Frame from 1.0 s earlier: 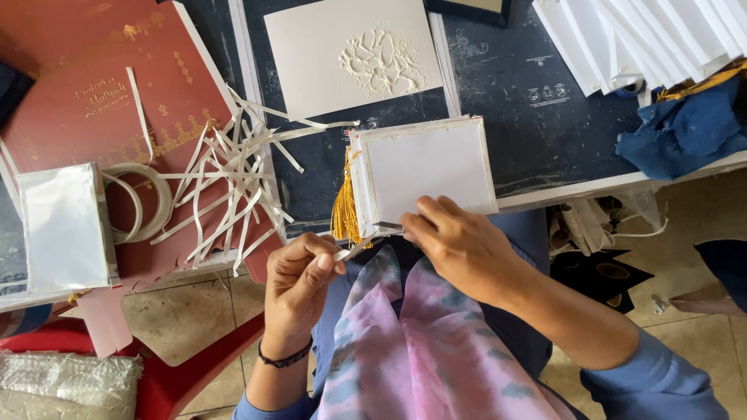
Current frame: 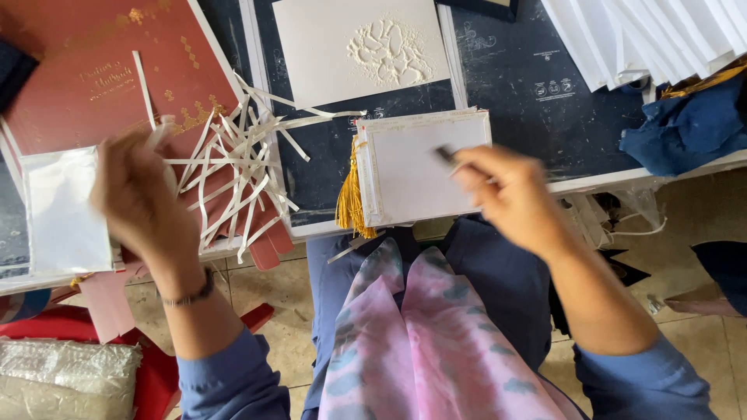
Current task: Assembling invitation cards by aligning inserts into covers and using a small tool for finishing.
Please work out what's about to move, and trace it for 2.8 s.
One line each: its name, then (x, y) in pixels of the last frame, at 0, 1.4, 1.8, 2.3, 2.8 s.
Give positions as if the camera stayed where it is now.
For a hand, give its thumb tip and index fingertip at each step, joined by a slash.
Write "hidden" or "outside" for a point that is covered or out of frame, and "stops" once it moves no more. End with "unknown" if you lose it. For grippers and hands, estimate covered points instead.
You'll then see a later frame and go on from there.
pink utility knife: (469, 170) (563, 138) stops
left hand: (143, 157)/(162, 145) (405, 219)/(382, 169) (401, 214)/(382, 170) stops
right hand: (463, 179)/(450, 166) (397, 70)/(398, 72) (464, 177)/(434, 161) (424, 235)/(398, 203) (443, 235)/(414, 206)

